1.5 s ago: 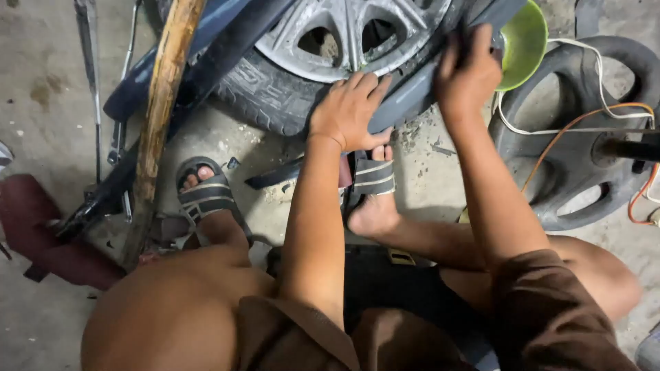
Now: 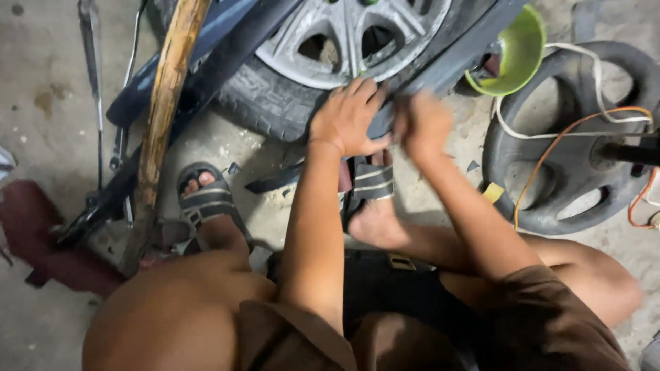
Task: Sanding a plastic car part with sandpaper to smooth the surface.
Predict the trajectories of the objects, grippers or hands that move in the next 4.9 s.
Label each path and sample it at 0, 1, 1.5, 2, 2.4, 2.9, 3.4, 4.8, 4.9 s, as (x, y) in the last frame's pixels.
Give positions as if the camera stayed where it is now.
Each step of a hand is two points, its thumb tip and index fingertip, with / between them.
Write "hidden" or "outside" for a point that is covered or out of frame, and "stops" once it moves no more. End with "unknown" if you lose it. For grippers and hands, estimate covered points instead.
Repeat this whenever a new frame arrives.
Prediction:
long gray plastic car trim: (421, 85) (403, 105) (406, 108) (409, 107) (402, 107) (399, 105) (400, 106) (388, 123) (387, 122)
folded maroon sandpaper piece: (402, 107) (471, 52) (488, 60) (453, 137) (491, 150) (448, 108) (416, 87) (409, 92) (408, 93)
left hand: (392, 138)/(383, 91) (393, 136)/(389, 86) (391, 135)/(387, 79) (385, 143)/(388, 85) (388, 141)/(383, 86) (387, 135)/(383, 83) (386, 136)/(383, 85) (387, 156)/(377, 71) (389, 149)/(381, 66)
right hand: (396, 105)/(410, 119) (459, 58)/(460, 67) (489, 64)/(497, 68) (454, 145)/(449, 141) (494, 123)/(485, 148) (439, 115)/(443, 106) (418, 107)/(417, 86) (424, 123)/(423, 88) (417, 131)/(417, 93)

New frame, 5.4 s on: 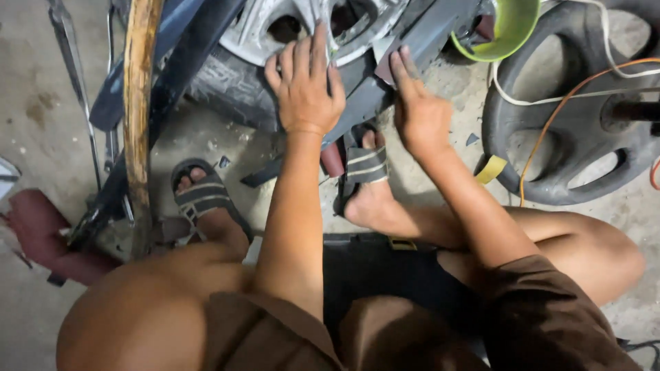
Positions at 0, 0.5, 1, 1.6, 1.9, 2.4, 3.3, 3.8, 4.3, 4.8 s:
long gray plastic car trim: (371, 97) (367, 88) (380, 70) (378, 86) (377, 86) (371, 91) (374, 77) (370, 82) (369, 75) (372, 80)
folded maroon sandpaper piece: (388, 60) (389, 49) (362, 81) (373, 72) (377, 68) (372, 70) (363, 81) (385, 45) (378, 50) (383, 58)
left hand: (334, 67)/(320, 23) (325, 68)/(317, 19) (326, 72)/(318, 22) (334, 75)/(325, 28) (332, 78)/(324, 32) (337, 75)/(327, 27) (333, 67)/(324, 24) (340, 66)/(330, 25) (338, 67)/(328, 22) (340, 69)/(334, 25)
right hand: (403, 92)/(399, 54) (401, 88)/(406, 48) (385, 116)/(372, 77) (392, 107)/(386, 64) (384, 120)/(389, 66) (386, 110)/(385, 65) (370, 130)/(368, 83) (394, 83)/(394, 44) (390, 85)/(385, 49) (394, 99)/(387, 57)

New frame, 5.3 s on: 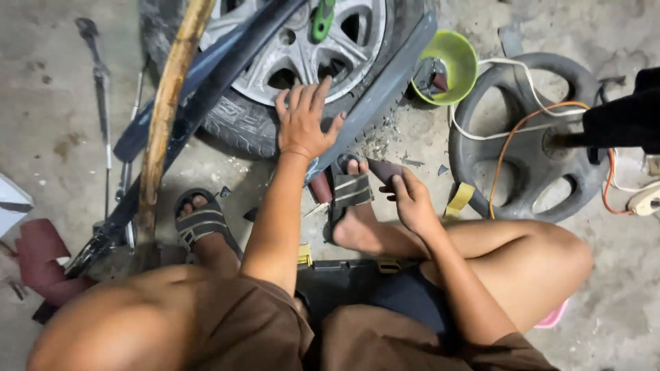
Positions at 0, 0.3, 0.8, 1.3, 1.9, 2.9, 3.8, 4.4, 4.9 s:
long gray plastic car trim: (356, 122) (364, 97) (349, 112) (346, 120) (343, 119) (348, 111) (351, 110) (350, 111) (355, 101)
folded maroon sandpaper piece: (385, 171) (415, 134) (413, 105) (372, 91) (355, 97) (383, 56) (391, 47) (400, 30) (436, 136)
left hand: (344, 114)/(330, 76) (355, 125)/(352, 74) (341, 137)/(337, 94) (344, 141)/(338, 102) (342, 138)/(335, 97) (343, 136)/(331, 93) (345, 133)/(336, 92) (345, 133)/(337, 91) (353, 126)/(339, 81)
right hand: (397, 176)/(387, 171) (422, 140)/(418, 136) (419, 109)/(420, 99) (373, 129)/(369, 93) (361, 129)/(354, 97) (377, 80)/(374, 47) (381, 67)/(381, 39) (396, 49)/(397, 30) (446, 138)/(442, 130)

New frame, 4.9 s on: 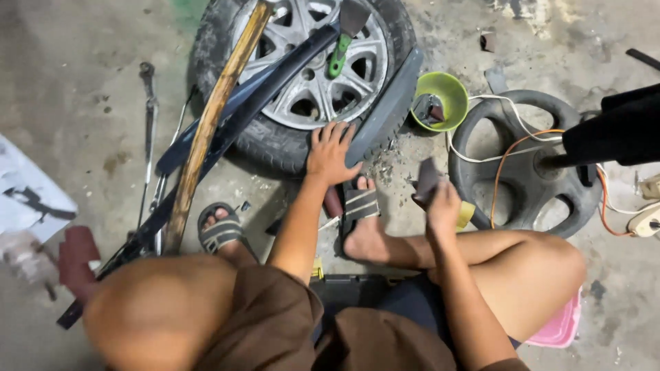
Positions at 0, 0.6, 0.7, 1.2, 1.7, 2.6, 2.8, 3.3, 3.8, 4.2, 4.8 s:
long gray plastic car trim: (363, 142) (367, 118) (368, 116) (393, 101) (418, 43) (404, 94) (404, 94) (406, 123) (408, 116) (406, 122) (401, 131)
folded maroon sandpaper piece: (428, 179) (416, 172) (417, 169) (411, 177) (408, 182) (395, 200) (393, 200) (397, 189) (410, 138) (398, 141) (410, 110)
left hand: (359, 163)/(353, 125) (303, 183)/(294, 164) (302, 183)/(291, 173) (340, 158)/(331, 138) (357, 134)/(346, 115) (364, 154)/(370, 126) (367, 152)/(370, 134) (372, 170)/(376, 138) (373, 180)/(374, 136) (374, 181)/(375, 137) (373, 183)/(369, 130)
right hand: (436, 181)/(434, 176) (433, 175)/(425, 171) (433, 173)/(425, 170) (428, 177)/(420, 177) (421, 179)/(416, 181) (405, 194)/(403, 194) (401, 195)/(400, 194) (408, 180)/(404, 185) (402, 132)/(419, 134) (391, 138)/(403, 146) (404, 109)/(417, 112)

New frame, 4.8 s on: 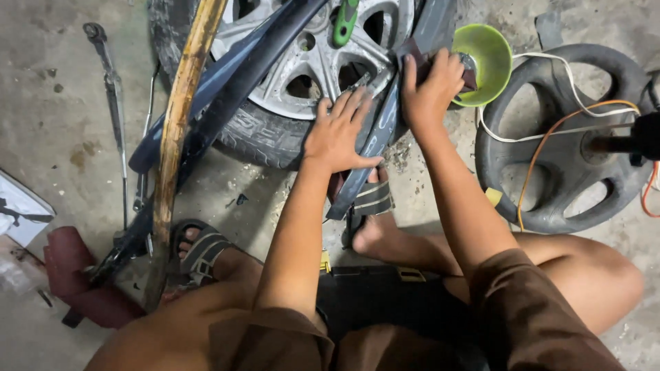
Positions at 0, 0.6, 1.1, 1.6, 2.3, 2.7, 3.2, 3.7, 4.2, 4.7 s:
long gray plastic car trim: (406, 88) (406, 85) (403, 96) (412, 86) (409, 82) (405, 88) (413, 77) (413, 80) (417, 73) (415, 71)
folded maroon sandpaper piece: (417, 60) (390, 108) (423, 67) (406, 104) (411, 96) (432, 50) (413, 106) (380, 111) (389, 99) (386, 97)
left hand: (378, 160)/(365, 93) (383, 159)/(363, 88) (387, 159)/(364, 87) (382, 159)/(365, 87) (382, 156)/(362, 84) (385, 156)/(361, 87) (384, 149)/(370, 86) (386, 137)/(370, 88) (371, 123)/(383, 99) (366, 118)/(377, 99)
right hand: (408, 59)/(426, 62) (378, 104)/(401, 109) (411, 61)/(436, 64) (399, 100)/(410, 107) (405, 88)/(417, 92) (443, 34)/(453, 51) (422, 109)/(430, 89) (388, 136)/(384, 99) (403, 110)/(401, 91) (401, 102)/(400, 90)

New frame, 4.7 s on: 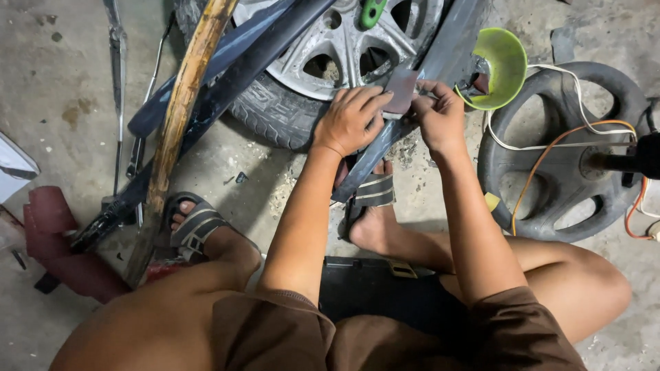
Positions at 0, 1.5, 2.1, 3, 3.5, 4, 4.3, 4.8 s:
long gray plastic car trim: (434, 68) (431, 71) (427, 75) (438, 78) (499, 70) (459, 67) (447, 66) (445, 64)
folded maroon sandpaper piece: (400, 92) (393, 109) (396, 127) (492, 31) (473, 82) (440, 102) (427, 103) (403, 127)
left hand: (379, 110)/(392, 92) (379, 104)/(376, 102) (387, 126)/(387, 111) (399, 133)/(386, 111) (422, 143)/(415, 123) (407, 158)/(396, 122) (403, 155)/(388, 121) (402, 150)/(384, 115)
right hand: (414, 98)/(414, 86) (402, 113)/(407, 108) (394, 140)/(400, 129) (511, 58)/(474, 24) (477, 131)/(470, 82) (446, 121)/(434, 107) (430, 124)/(417, 104) (414, 148)/(396, 134)

